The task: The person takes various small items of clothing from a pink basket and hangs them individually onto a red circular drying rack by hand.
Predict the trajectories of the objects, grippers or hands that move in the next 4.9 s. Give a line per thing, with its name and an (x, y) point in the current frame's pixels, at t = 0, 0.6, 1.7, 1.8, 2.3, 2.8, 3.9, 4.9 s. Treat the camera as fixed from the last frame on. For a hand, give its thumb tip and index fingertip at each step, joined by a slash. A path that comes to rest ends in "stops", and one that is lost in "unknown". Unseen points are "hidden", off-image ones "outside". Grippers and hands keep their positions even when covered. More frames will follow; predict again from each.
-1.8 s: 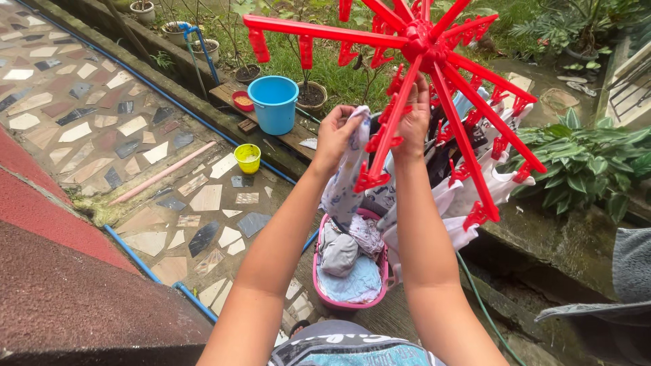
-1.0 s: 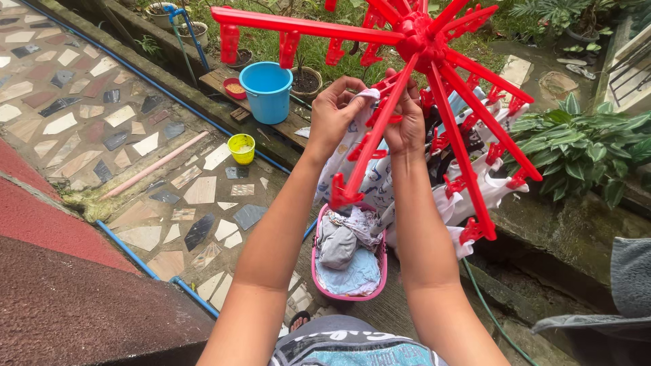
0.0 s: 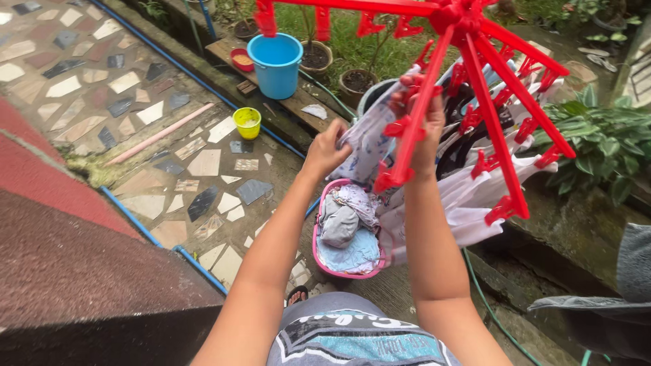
red circular clip drying rack: (458, 18) (458, 40) (460, 43) (460, 40) (466, 36) (501, 132) hidden hidden
white garment with blue print: (368, 140) (367, 149) (359, 161) (367, 165) (397, 175) (427, 163) stops
light blue baby top: (353, 255) (353, 255) (353, 255) (353, 255) (353, 255) (353, 255) (356, 243) (394, 226)
left hand: (348, 146)/(343, 134) (304, 177)/(307, 175) (378, 119)/(370, 110) (383, 120)/(377, 113) (408, 115)/(408, 108) (408, 144)/(403, 116) (324, 263)/(324, 260) (366, 259)/(352, 229)
right hand: (415, 102)/(418, 84) (406, 103)/(417, 100) (421, 117)/(420, 101) (421, 116)/(421, 101) (430, 112)/(428, 107) (437, 148)/(435, 122) (365, 253)/(364, 244) (403, 217)/(404, 212)

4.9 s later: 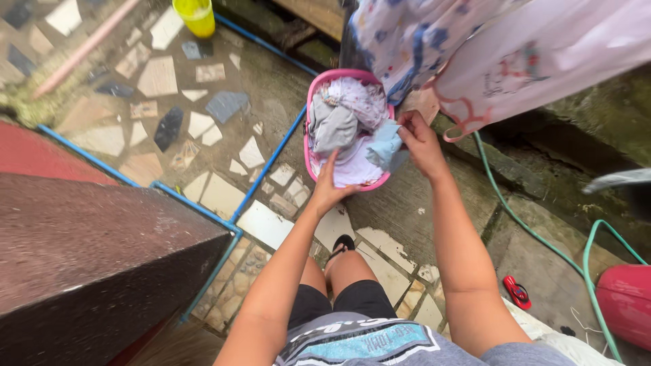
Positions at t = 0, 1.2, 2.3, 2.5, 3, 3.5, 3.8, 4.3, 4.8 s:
light blue baby top: (387, 145) (331, 234) (410, 125) (429, 125) (348, 158) (312, 168) (321, 138) (302, 102) (282, 152)
left hand: (357, 188)/(336, 154) (350, 154)/(346, 138) (442, 48)/(437, 44) (441, 46)/(440, 40) (381, 50)/(378, 43) outside (358, 2)/outside (287, 107)/(272, 91) (256, 95)/(247, 81)
right hand: (399, 129)/(400, 124) (351, 175)/(356, 145) (602, 65)/(575, 48) (615, 31)/outside outside outside outside (329, 28)/outside (333, 18)/outside

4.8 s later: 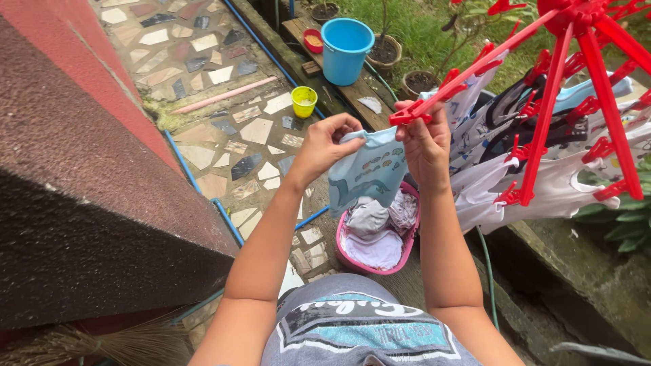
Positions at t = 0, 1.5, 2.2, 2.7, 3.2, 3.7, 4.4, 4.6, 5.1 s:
red circular clip drying rack: (573, 14) (543, 39) (528, 62) (557, 48) (600, 101) outside stops
light blue baby top: (366, 171) (554, 218) stops
pale lavender baby top: (373, 249) (373, 249) (373, 249) (373, 249) (373, 249) (373, 249) (373, 249) (373, 249) (370, 212)
left hand: (362, 141)/(359, 133) (577, 26)/(571, 1) (532, 51)/(540, 35) (562, 33)/(577, 12) unknown
right hand: (418, 122)/(425, 105) (520, 50)/(547, 29) (510, 89)/(554, 47) (554, 72)/(586, 37) (546, 127)/(555, 94) (477, 187)/(477, 156) (367, 235)/(365, 233) (356, 232)/(351, 225) (377, 222)/(379, 218)

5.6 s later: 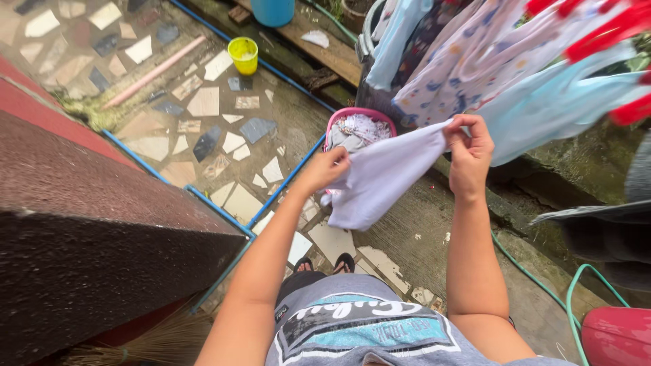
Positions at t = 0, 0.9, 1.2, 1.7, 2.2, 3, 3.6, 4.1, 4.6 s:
red circular clip drying rack: (600, 41) (600, 41) (600, 41) (600, 41) (600, 41) outside outside outside outside
pale lavender baby top: (381, 175) (390, 162) (426, 184) (412, 181) (351, 194) (414, 98) (397, 91) (392, 79) (354, 62)
left hand: (351, 166)/(349, 162) (378, 166)/(355, 121) (385, 183)/(390, 174) (359, 139)/(356, 130) (417, 165)/(414, 150) (470, 18)/(463, 21) outside (432, 1)/outside (314, 98)/(314, 93)
right hand: (446, 127)/(451, 126) (421, 157)/(416, 139) (479, 171)/(478, 148) (488, 205)/(465, 198) (414, 164)/(413, 153) outside outside outside outside

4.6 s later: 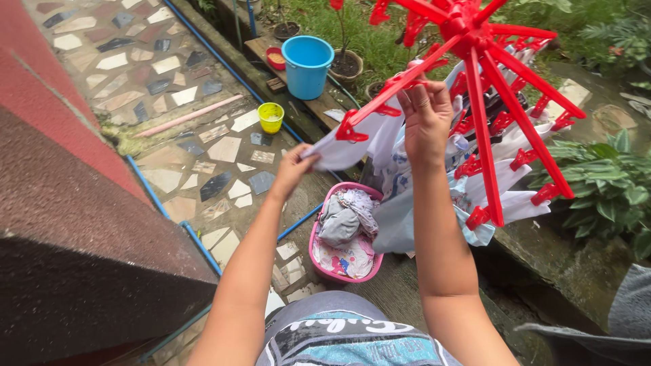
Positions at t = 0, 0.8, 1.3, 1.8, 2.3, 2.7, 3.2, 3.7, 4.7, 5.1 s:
red circular clip drying rack: (467, 30) (468, 33) (531, 186) stops
pale lavender baby top: (361, 137) (378, 168) (442, 168) stops
white and pink cartoon baby shirt: (346, 259) (346, 259) (346, 259) (346, 259) (346, 259) (351, 245) (349, 244) (361, 238) (387, 307) (362, 284)
left hand: (321, 157)/(322, 153) (395, 94)/(391, 90) (383, 156)/(387, 151) (338, 229)/(349, 225) (327, 241)/(329, 238) (317, 255)/(320, 253) (315, 254)/(319, 253) (345, 251)/(339, 230) (375, 251)/(378, 236) (395, 258)/(394, 248)
right hand: (422, 89)/(423, 83) (427, 94)/(431, 86) (430, 143)/(444, 130) (378, 241)/(380, 236) (366, 255)/(368, 252) (361, 253)/(362, 252) (364, 252)/(363, 250) (389, 225)/(392, 222) (480, 315)/(474, 309) (407, 272)/(408, 255)

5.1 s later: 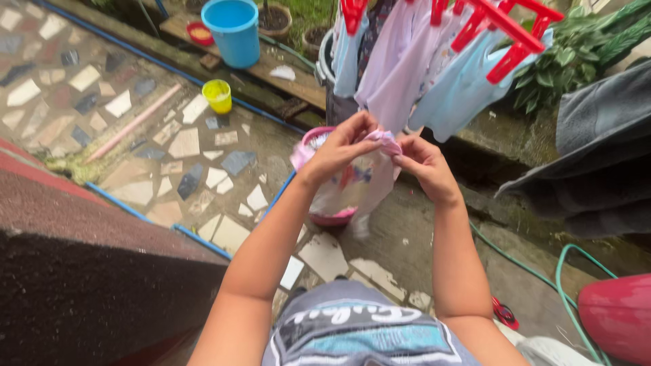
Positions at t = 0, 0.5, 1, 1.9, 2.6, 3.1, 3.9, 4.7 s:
red circular clip drying rack: (483, 20) (483, 20) (483, 20) outside outside outside outside outside
white and pink cartoon baby shirt: (358, 178) (365, 182) (411, 154) (459, 129) (477, 93) (479, 95) (427, 106) (454, 104)
left hand: (379, 146)/(375, 137) (390, 147)/(375, 134) (432, 127)/(427, 123) (486, 82)/(484, 82) (505, 69)/(501, 64) (509, 65)/(509, 64) (397, 140)/(399, 132) (477, 58)/(471, 55)
right hand: (394, 158)/(390, 144) (404, 156)/(410, 148) (477, 116)/(483, 102) (536, 65)/(529, 55) (548, 59)/(545, 49) (543, 62)/(538, 53) (459, 90)/(473, 67) (531, 29)/(540, 17)

